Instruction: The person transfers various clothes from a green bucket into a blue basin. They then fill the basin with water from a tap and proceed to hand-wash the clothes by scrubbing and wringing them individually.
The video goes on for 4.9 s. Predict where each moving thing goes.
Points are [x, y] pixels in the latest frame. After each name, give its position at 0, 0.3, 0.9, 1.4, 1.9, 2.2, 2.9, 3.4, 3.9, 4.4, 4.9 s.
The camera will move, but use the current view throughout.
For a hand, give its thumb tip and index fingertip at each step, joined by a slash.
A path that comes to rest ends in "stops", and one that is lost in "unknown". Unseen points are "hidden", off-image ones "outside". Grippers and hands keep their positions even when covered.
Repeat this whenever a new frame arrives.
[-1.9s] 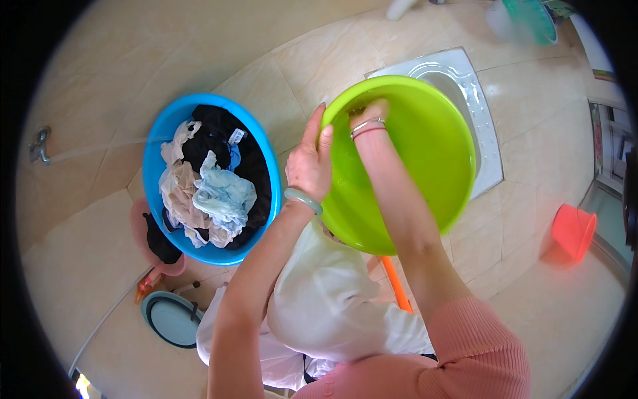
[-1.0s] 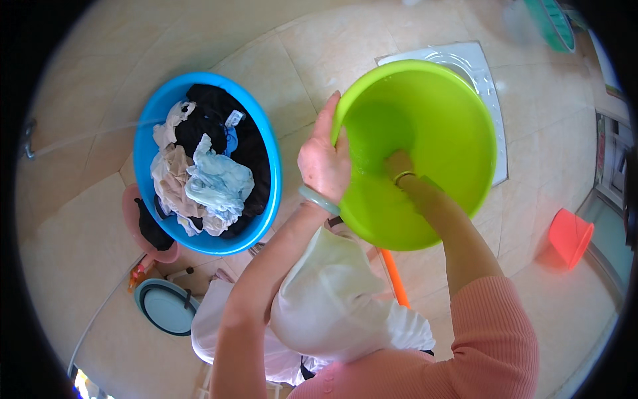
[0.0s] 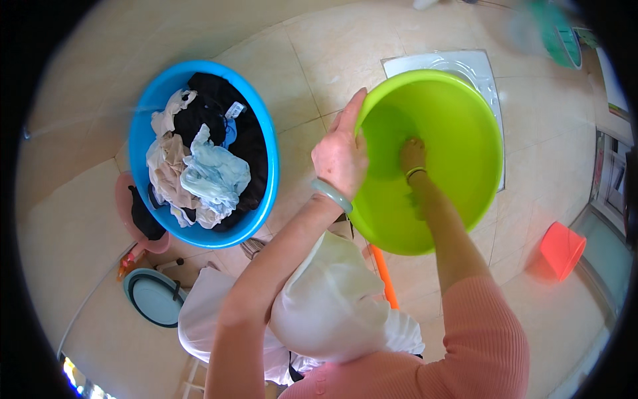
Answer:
green plastic bucket: [423, 162] [419, 163] [419, 161] [432, 163] [427, 159] [424, 153] [436, 155] [437, 159] [431, 153] [431, 158] [428, 164]
left hand: [357, 128]/[357, 93] [365, 127]/[363, 94] [354, 129]/[355, 88] [379, 129]/[377, 93] [370, 132]/[368, 94] [364, 118]/[354, 98] [357, 106]/[364, 134] [363, 104]/[360, 134] [366, 105]/[345, 89] [368, 108]/[350, 99] [375, 112]/[356, 100]
right hand: [402, 147]/[406, 142] [351, 149]/[353, 149] [413, 92]/[416, 96] [355, 136]/[356, 137] [382, 163]/[384, 170] [367, 114]/[360, 122] [417, 52]/[427, 57] [473, 192]/[498, 183] [330, 126]/[359, 103] [469, 209]/[470, 189] [450, 218]/[450, 214]

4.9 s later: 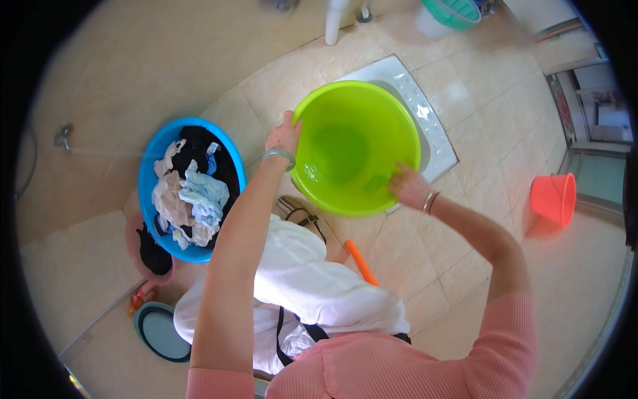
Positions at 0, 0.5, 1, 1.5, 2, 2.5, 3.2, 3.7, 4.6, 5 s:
green plastic bucket: [355, 149] [337, 130] [350, 126] [338, 123] [370, 125] [378, 109] [376, 118] [345, 98] [315, 94] [306, 95]
left hand: [301, 122]/[288, 119] [282, 133]/[264, 109] [299, 129]/[290, 109] [337, 140]/[331, 115] [326, 148]/[328, 125] [329, 147]/[333, 123] [325, 143]/[326, 141] [296, 147]/[294, 146] [231, 170]/[225, 151] [231, 184]/[233, 177]
right hand: [397, 191]/[397, 189] [330, 188]/[333, 190] [345, 183]/[349, 180] [379, 120]/[377, 127] [419, 126]/[411, 129] [434, 131]/[422, 128] [444, 139]/[428, 135] [398, 95]/[393, 99] [337, 89]/[342, 90] [326, 100]/[332, 94]

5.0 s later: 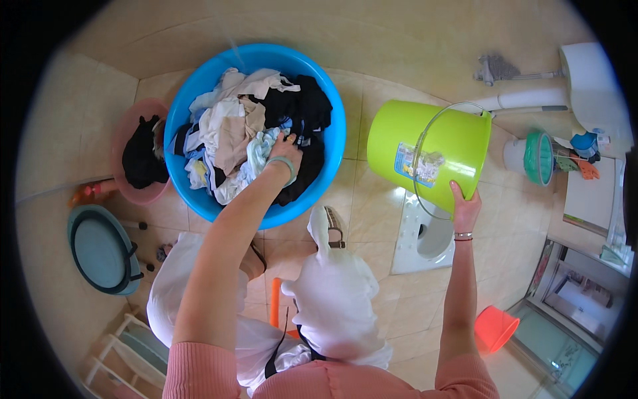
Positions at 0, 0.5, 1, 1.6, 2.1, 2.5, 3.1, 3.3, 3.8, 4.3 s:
green plastic bucket: [431, 154] [443, 143] [432, 140] [420, 126] stops
pale pink garment: [257, 83] [257, 83] [257, 83] [257, 83] [250, 95] [259, 126] [266, 132] [271, 133] [275, 124] [269, 118]
light blue patterned garment: [265, 151] [260, 161] [268, 177] [284, 197] stops
white garment: [215, 124] [215, 124] [215, 124] [215, 124] [227, 138] [231, 177] [243, 180] stops
left hand: [292, 162]/[294, 154] [291, 172]/[297, 161] [268, 154]/[278, 132] [244, 88]/[234, 75] [236, 114]/[234, 96] [242, 142]/[247, 119] [259, 148]/[259, 127] [263, 148]/[260, 129] [263, 139]/[261, 120] [260, 135]/[256, 111]
right hand: [455, 182]/[457, 179] [429, 181]/[437, 178] [412, 180]/[418, 175] [276, 100]/[282, 74] [260, 102]/[266, 95] [277, 137]/[281, 125] [272, 143]/[287, 141] [277, 139]/[287, 143] [283, 128]/[293, 132] [284, 122]/[290, 125]

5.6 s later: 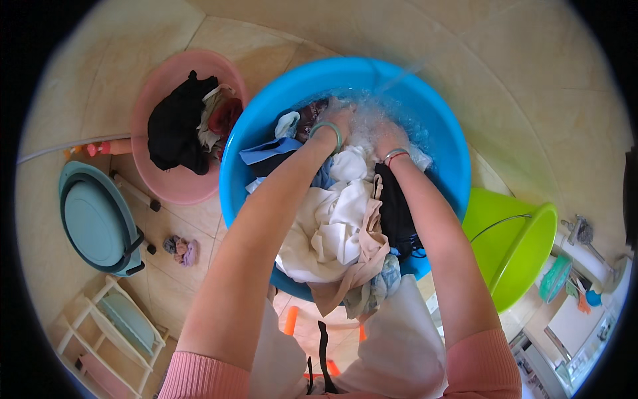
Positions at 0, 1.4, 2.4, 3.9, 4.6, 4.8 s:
pale pink garment: [361, 127] [350, 113] [347, 115] [347, 113] [362, 122] [362, 120]
left hand: [342, 126]/[353, 105] [343, 117]/[335, 99] [339, 115]/[347, 105] [349, 110]/[355, 111] [346, 114]/[339, 96] [340, 101]/[338, 98]
right hand: [369, 132]/[372, 123] [374, 127]/[380, 121] [303, 131]/[315, 134] [328, 115]/[336, 119] [379, 120]/[383, 116] [377, 139]/[384, 126]

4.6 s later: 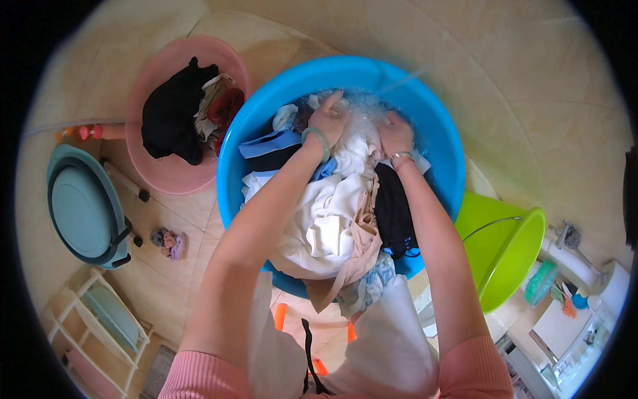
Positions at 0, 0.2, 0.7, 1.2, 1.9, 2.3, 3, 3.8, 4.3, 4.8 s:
pale pink garment: [361, 122] [365, 118] [396, 158] [413, 159] [426, 178] [422, 167] [520, 249] hidden hidden hidden
beige bra top: [360, 248] [360, 248] [360, 248] [360, 248] [360, 248] [360, 248] [360, 248] [354, 254] [393, 187] [341, 225]
left hand: [346, 113]/[340, 94] [344, 99]/[340, 96] [377, 124]/[399, 129] [403, 121]/[403, 110] [452, 252]/[423, 235] [425, 189]/[423, 179] [504, 256]/[516, 211] [361, 241]/[362, 222] [406, 129]/[395, 131] [304, 122]/[302, 123]
right hand: [377, 120]/[381, 117] [379, 138]/[387, 126] [416, 138]/[415, 125] [427, 164]/[431, 145] [412, 148]/[401, 159] [419, 161]/[397, 146] [545, 261]/[547, 252] [476, 244]/[482, 234] [414, 205]/[408, 191] [340, 276]/[335, 257]

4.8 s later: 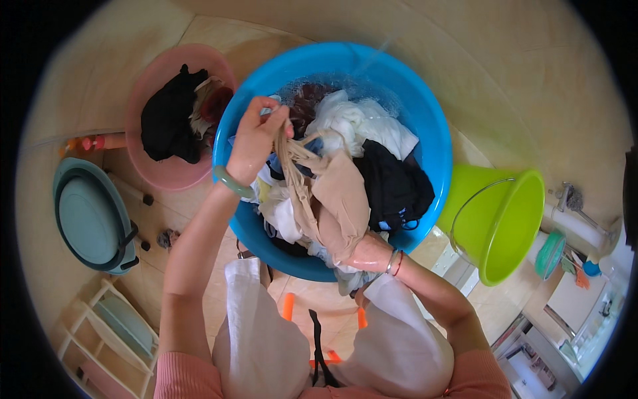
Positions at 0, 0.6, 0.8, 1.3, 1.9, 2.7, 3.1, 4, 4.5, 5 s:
beige bra top: [332, 199] [335, 191] [381, 164] [348, 108] [335, 91] [348, 106] [349, 94] [345, 104] [337, 92] [330, 83]
left hand: [285, 106]/[284, 108] [327, 138]/[333, 136] [319, 107]/[346, 122] [333, 88]/[332, 85] [335, 77]/[341, 72] [331, 79]/[339, 82] [344, 83]/[349, 84] [329, 80]/[334, 82] [333, 81]/[340, 81] [328, 91]/[347, 79]
right hand: [339, 254]/[333, 236] [380, 211]/[384, 205] [462, 145]/[457, 150] [372, 112]/[373, 97] [329, 131]/[335, 126] [375, 97]/[376, 101] [354, 102]/[358, 100] [366, 93]/[371, 98] [349, 101]/[347, 98] [299, 109]/[311, 113]

